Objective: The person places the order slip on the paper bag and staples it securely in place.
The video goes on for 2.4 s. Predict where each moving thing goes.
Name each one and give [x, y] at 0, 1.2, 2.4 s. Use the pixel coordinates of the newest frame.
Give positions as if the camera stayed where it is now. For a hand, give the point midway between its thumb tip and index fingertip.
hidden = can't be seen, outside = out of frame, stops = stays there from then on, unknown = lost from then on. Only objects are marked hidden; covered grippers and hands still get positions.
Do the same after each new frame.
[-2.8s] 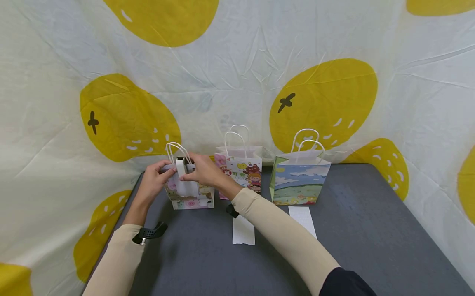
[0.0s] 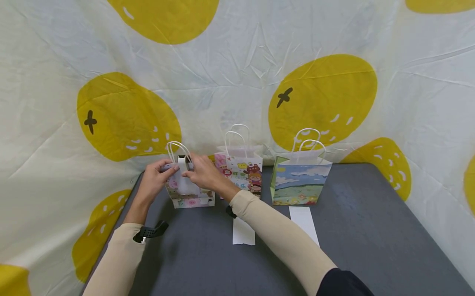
small white stapler: [183, 164] [184, 162] [188, 153]
right hand: [187, 168] [181, 160] [191, 156]

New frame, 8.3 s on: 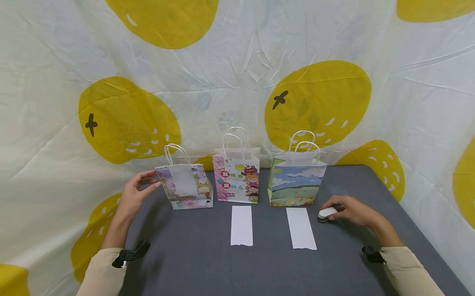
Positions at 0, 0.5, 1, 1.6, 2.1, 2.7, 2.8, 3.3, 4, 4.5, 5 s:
left hand: [161, 178] [162, 185] [175, 187] [186, 189] [196, 194] [203, 197] [206, 197] [215, 199] [221, 202] [226, 204] [229, 206]
right hand: [331, 215] [331, 214] [327, 210] [308, 209] [294, 202] [280, 189] [278, 186] [268, 175] [263, 165] [260, 160] [258, 157]

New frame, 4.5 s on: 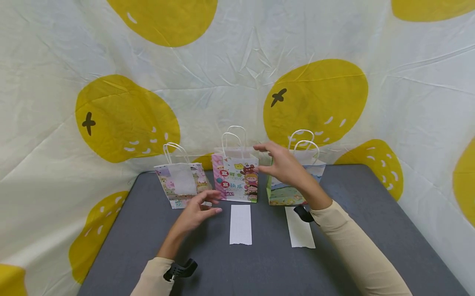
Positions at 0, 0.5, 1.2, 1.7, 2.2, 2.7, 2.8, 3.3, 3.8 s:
white paper order slip: [240, 224] [240, 224] [240, 224] [240, 224] [241, 225] [241, 225] [242, 225] [240, 218] [237, 201]
left hand: [225, 203] [228, 205] [234, 207] [237, 207] [239, 208] [240, 210] [240, 210] [235, 205] [233, 189]

